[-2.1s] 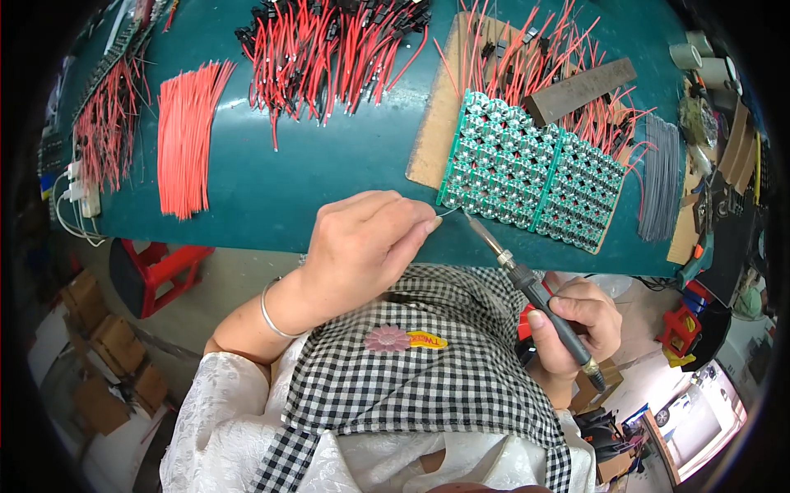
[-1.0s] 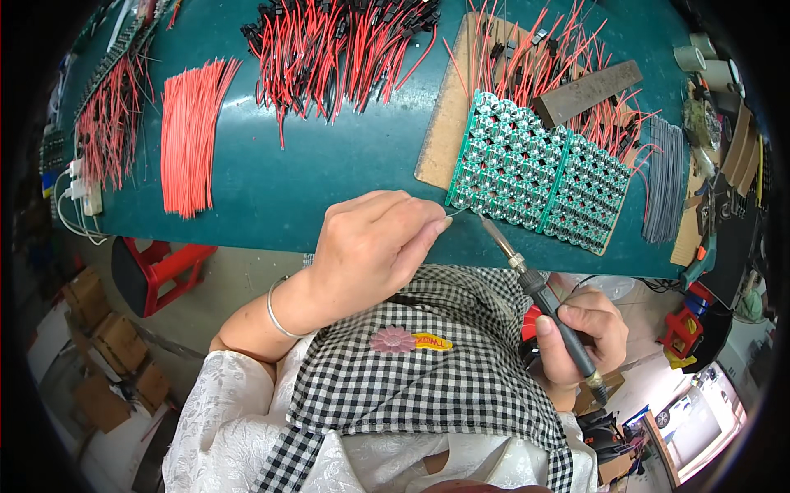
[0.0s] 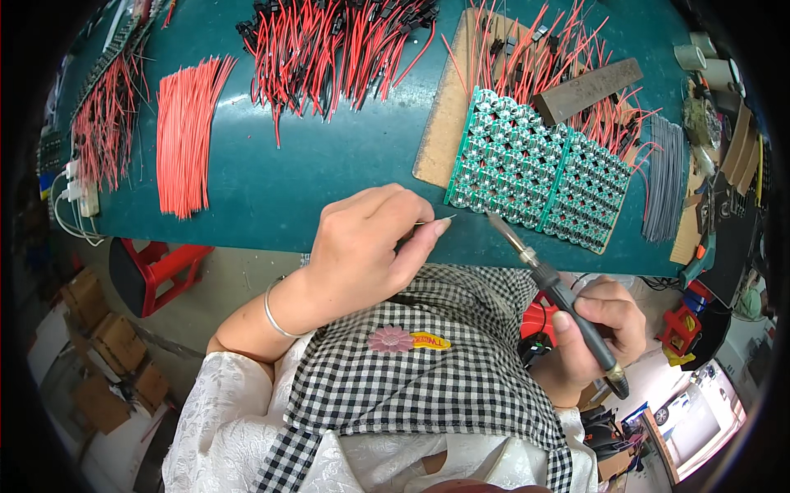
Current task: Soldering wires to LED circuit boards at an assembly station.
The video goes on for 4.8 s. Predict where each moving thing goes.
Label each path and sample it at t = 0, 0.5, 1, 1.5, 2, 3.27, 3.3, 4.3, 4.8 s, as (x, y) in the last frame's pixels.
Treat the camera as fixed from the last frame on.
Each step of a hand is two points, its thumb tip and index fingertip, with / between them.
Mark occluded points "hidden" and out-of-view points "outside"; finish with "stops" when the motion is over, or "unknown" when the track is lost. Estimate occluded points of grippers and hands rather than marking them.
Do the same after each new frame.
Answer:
soldering iron: (559, 293) (533, 299) (523, 296) (519, 294) (541, 295) (529, 294) (530, 295) (545, 287) (578, 293)
solder wire: (444, 219) (453, 211) (454, 210) (455, 209) (459, 211) (461, 209) (461, 209) (464, 209) (452, 218)
left hand: (429, 222)/(423, 223) (433, 215)/(430, 216) (435, 216)/(433, 211) (436, 214)/(436, 211) (437, 218)/(439, 214) (438, 217)/(443, 209) (438, 217)/(444, 209) (443, 215)/(450, 207) (434, 221)/(437, 215)
right hand: (546, 312)/(578, 307) (517, 319)/(554, 315) (505, 310)/(539, 312) (503, 311)/(535, 314) (531, 314)/(563, 311) (513, 307)/(546, 306) (512, 307)/(546, 306) (528, 297)/(556, 292) (550, 338)/(598, 320)

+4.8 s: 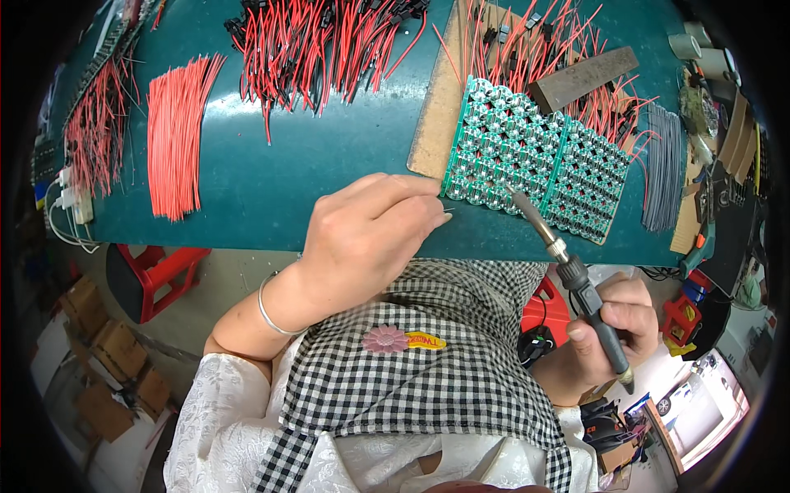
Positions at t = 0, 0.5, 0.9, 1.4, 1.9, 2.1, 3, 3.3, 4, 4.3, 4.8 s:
soldering iron: (580, 283) (508, 300) (500, 287) (483, 289) (531, 298) (534, 280) (506, 267) (493, 269) (541, 256) (524, 249) (501, 244)
solder wire: (448, 211) (431, 206) (438, 201) (442, 198) (424, 202) (430, 181) (443, 178) (445, 174) (427, 142) (445, 153) (451, 150)
left hand: (430, 214)/(433, 207) (416, 213)/(416, 210) (424, 210)/(426, 202) (428, 208)/(429, 200) (413, 205)/(401, 208) (410, 185)/(410, 185) (426, 188)/(425, 179) (429, 184)/(425, 177) (391, 149)/(391, 144) (424, 161)/(426, 155) (431, 160)/(430, 151)
right hand: (553, 331)/(601, 311) (490, 315)/(522, 315) (481, 299)/(507, 305) (467, 302)/(484, 306) (510, 321)/(548, 323) (514, 302)/(554, 305) (489, 282)/(517, 287) (477, 283)/(498, 285) (527, 284)/(561, 284) (506, 266)/(540, 268) (481, 262)/(509, 261)

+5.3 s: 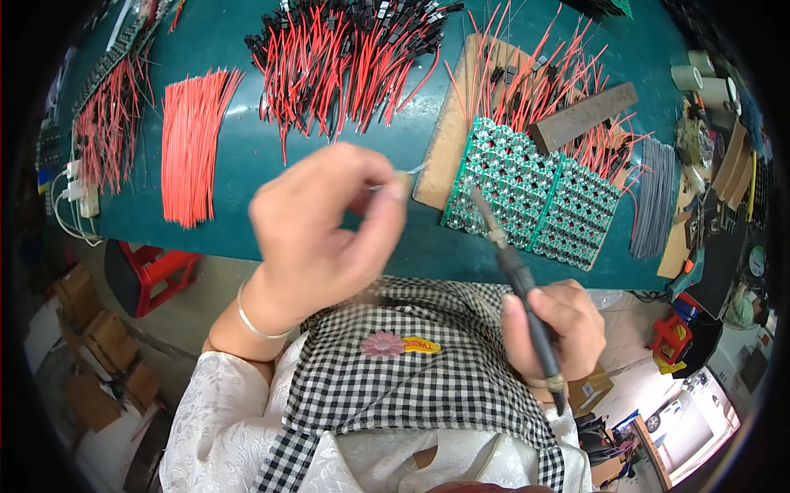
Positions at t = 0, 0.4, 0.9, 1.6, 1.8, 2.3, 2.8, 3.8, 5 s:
soldering iron: (520, 280) (548, 274) (523, 255) (501, 252) (502, 252) (542, 236) (525, 225) (585, 244) (681, 269)
solder wire: (410, 173) (427, 167) (446, 161) (457, 161) (459, 160) (456, 142) (456, 147) (448, 154) (526, 235)
right hand: (497, 297)/(533, 297) (530, 289)/(568, 293) (508, 269)/(537, 269) (481, 270)/(506, 265) (489, 270)/(513, 267) (523, 256)/(562, 255) (505, 245)/(540, 240) (570, 266)/(608, 265) (653, 279)/(672, 250)

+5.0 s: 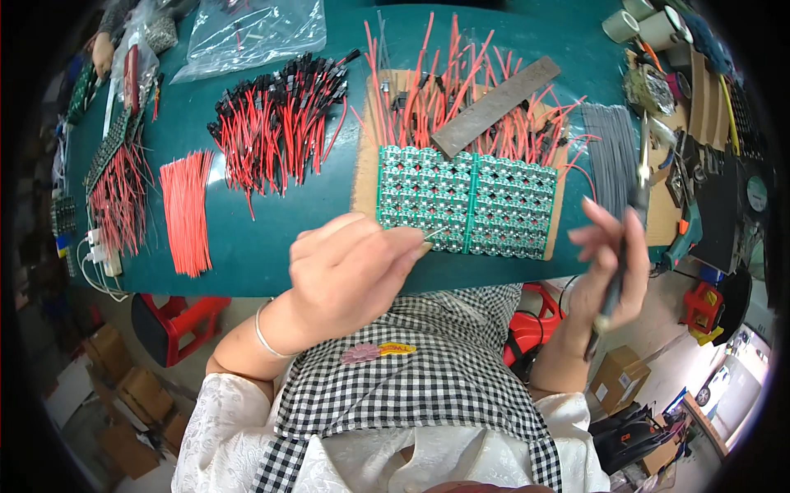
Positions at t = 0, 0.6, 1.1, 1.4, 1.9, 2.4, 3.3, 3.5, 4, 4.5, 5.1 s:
soldering iron: (633, 226) (512, 72) (489, 78) (531, 63) (699, 183) (668, 179) (444, 86) (457, 71) (457, 63) (458, 76) (482, 71)
dark metal bar: (496, 105) (494, 105) (494, 106) (505, 88) (681, 172) (653, 167) (654, 186) stops
left hand: (410, 237)/(413, 237) (427, 219)/(425, 213) (419, 221)/(426, 218) (419, 216)/(423, 215) (422, 214)/(421, 215) (421, 217)/(422, 215) (423, 231)/(429, 225) stops
right hand: (600, 246)/(618, 209) (507, 116)/(501, 98) (501, 121)/(494, 111) (538, 117)/(535, 105) (683, 204)/(686, 201) (656, 193)/(658, 187) (460, 139)/(446, 122) (466, 122)/(453, 104) (457, 113)/(445, 89) (472, 120)/(455, 108) (481, 123)/(471, 97)

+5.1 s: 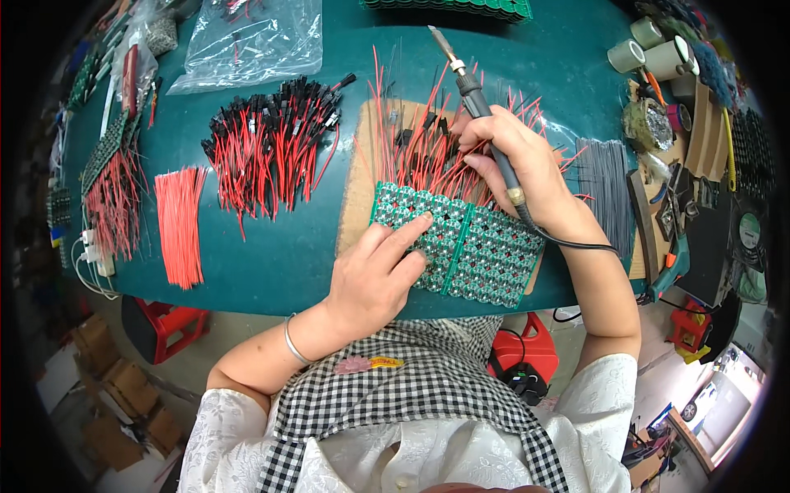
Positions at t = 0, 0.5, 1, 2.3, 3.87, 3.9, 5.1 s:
soldering iron: (479, 108) (474, 108) (467, 114) (567, 201) (453, 271) (443, 276) (447, 275)
green LED circuit board panel with wires: (458, 244) (458, 244) (458, 244) (458, 244) (296, 236) (281, 274) (336, 295)
left hand: (408, 266)/(410, 262) (407, 263)/(415, 261) (407, 262)/(415, 260) (419, 250)/(415, 243) (336, 208)/(386, 203) unknown
right hand: (474, 160)/(465, 137) (478, 153)/(461, 134) (474, 153)/(457, 135) (536, 242)/(543, 226) (375, 310)/(411, 318) (367, 319)/(398, 328) (410, 308)/(414, 309)

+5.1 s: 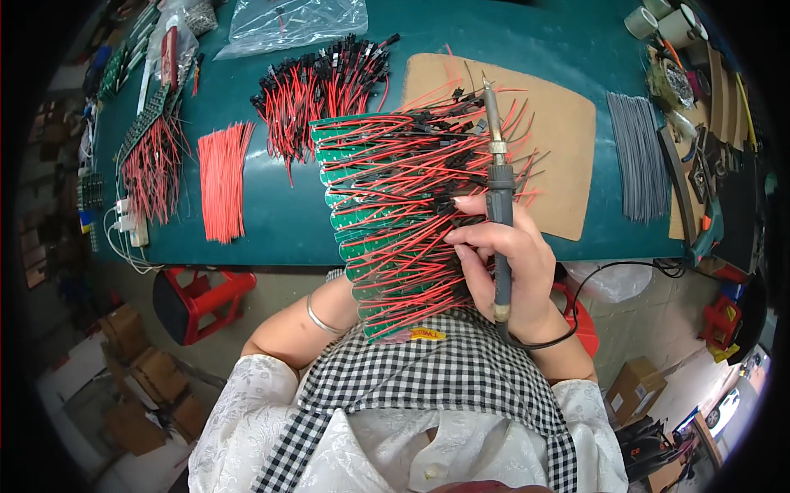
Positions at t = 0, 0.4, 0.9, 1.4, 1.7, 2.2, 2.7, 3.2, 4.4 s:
soldering iron: (501, 200) (495, 199) (501, 177) (491, 180) (472, 181) (481, 173) (491, 177) (487, 178) (474, 179)
right hand: (464, 241)/(471, 230) (469, 243)/(468, 231) (463, 231)/(472, 206) (469, 233)/(467, 216) (476, 237)/(466, 218) (472, 233)/(468, 214) (472, 233)/(465, 209) (463, 237)/(466, 220) (462, 229)/(452, 211)

